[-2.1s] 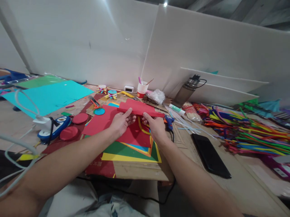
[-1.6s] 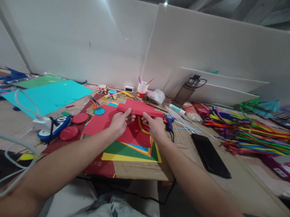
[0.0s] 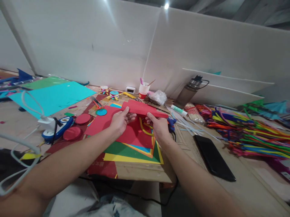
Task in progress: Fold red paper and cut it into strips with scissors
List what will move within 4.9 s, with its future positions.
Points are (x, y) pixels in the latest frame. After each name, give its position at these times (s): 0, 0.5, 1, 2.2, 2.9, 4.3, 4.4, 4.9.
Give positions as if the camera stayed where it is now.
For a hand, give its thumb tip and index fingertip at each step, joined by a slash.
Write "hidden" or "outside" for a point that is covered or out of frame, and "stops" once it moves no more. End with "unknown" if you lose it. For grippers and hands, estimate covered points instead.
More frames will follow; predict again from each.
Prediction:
left hand: (129, 107)/(129, 110) (125, 106)/(130, 109) (140, 112)/(140, 115) (135, 107)/(136, 111) (130, 105)/(124, 104) (134, 108)/(129, 107) stops
right hand: (147, 112)/(147, 116) (148, 112)/(148, 116) (144, 113)/(144, 117) (149, 111)/(149, 115) (150, 112)/(150, 116) (153, 110)/(153, 114) stops

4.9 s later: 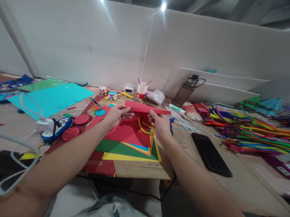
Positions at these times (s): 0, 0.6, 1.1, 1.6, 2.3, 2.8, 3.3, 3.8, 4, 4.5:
red paper sheet: (145, 109) (144, 109) (144, 110) (143, 109) (142, 108) (143, 108) (141, 109) (139, 109) (138, 109) (137, 108)
left hand: (131, 108)/(127, 108) (131, 108)/(125, 109) (130, 108)/(124, 106) (127, 107)/(125, 108) (125, 102)/(122, 105) (122, 100)/(127, 109) (134, 109)/(136, 116) (138, 114)/(138, 117) (138, 113)/(138, 117) (133, 110)/(132, 113)
right hand: (149, 110)/(150, 114) (149, 110)/(149, 114) (149, 110)/(149, 114) (149, 111)/(149, 114) (148, 110)/(148, 113) (148, 110)/(148, 113) (144, 112)/(145, 116) (142, 113)/(142, 117) (141, 113)/(141, 117) (148, 110)/(148, 114)

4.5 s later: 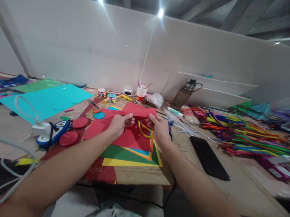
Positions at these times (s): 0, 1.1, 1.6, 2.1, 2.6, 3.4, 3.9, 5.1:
red paper sheet: (137, 112) (134, 111) (134, 112) (137, 111) (139, 113) (138, 111) (134, 110) (130, 110)
left hand: (133, 114)/(132, 116) (135, 116)/(135, 118) (133, 115)/(134, 118) (125, 108)/(125, 110) (131, 111)/(130, 114) (132, 111)/(131, 115) (128, 107)/(126, 112) (136, 115)/(134, 118)
right hand: (149, 114)/(149, 118) (143, 117)/(143, 119) (141, 118)/(142, 120) (145, 116)/(145, 118) (141, 116)/(139, 119) (146, 113)/(145, 117) (148, 114)/(147, 117) (140, 119)/(140, 122)

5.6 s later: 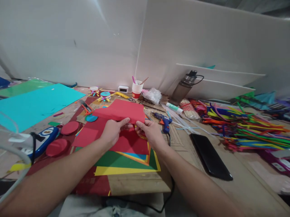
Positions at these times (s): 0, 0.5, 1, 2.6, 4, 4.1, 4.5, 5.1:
red paper sheet: (124, 112) (128, 113) (121, 112) (126, 104) (127, 111) (126, 112) (129, 111) (129, 112)
left hand: (131, 118)/(129, 121) (118, 107)/(120, 111) (101, 99)/(104, 100) (128, 124)/(129, 130) (103, 106)/(104, 105) (101, 105)/(104, 105) (127, 115)/(124, 120) (123, 114)/(123, 116)
right hand: (136, 121)/(137, 127) (135, 122)/(137, 126) (128, 129)/(128, 134) (141, 119)/(140, 112) unknown

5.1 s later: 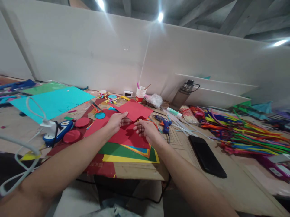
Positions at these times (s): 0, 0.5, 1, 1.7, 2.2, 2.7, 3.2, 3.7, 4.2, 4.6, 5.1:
red paper sheet: (134, 111) (133, 111) (133, 112) (133, 112) (136, 110) (134, 110) (133, 108) (119, 102) (119, 99) (120, 98) (122, 102)
scissors with yellow and red handles: (140, 128) (140, 128) (140, 128) (140, 128) (140, 128) (140, 128) (140, 127) (138, 121) stops
left hand: (129, 113)/(128, 115) (126, 112)/(126, 113) (128, 114)/(127, 114) (114, 105)/(115, 106) (129, 110)/(130, 113) (129, 113)/(126, 112) (130, 114)/(126, 109) (116, 103)/(111, 100) (119, 103)/(114, 100) (122, 102)/(118, 99) (126, 106)/(122, 101)
right hand: (139, 119)/(135, 124) (142, 123)/(144, 125) (136, 121)/(137, 126) (137, 122)/(138, 126) (138, 120)/(139, 124) (144, 125)/(146, 124) (145, 129)/(145, 120) (141, 132)/(135, 121) (136, 127)/(136, 122) (139, 125)/(140, 126) (137, 124)/(141, 129)

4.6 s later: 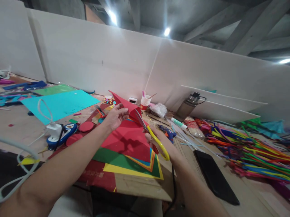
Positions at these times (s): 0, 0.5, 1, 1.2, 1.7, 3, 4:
left hand: (129, 109)/(124, 106) (132, 113)/(128, 109) stops

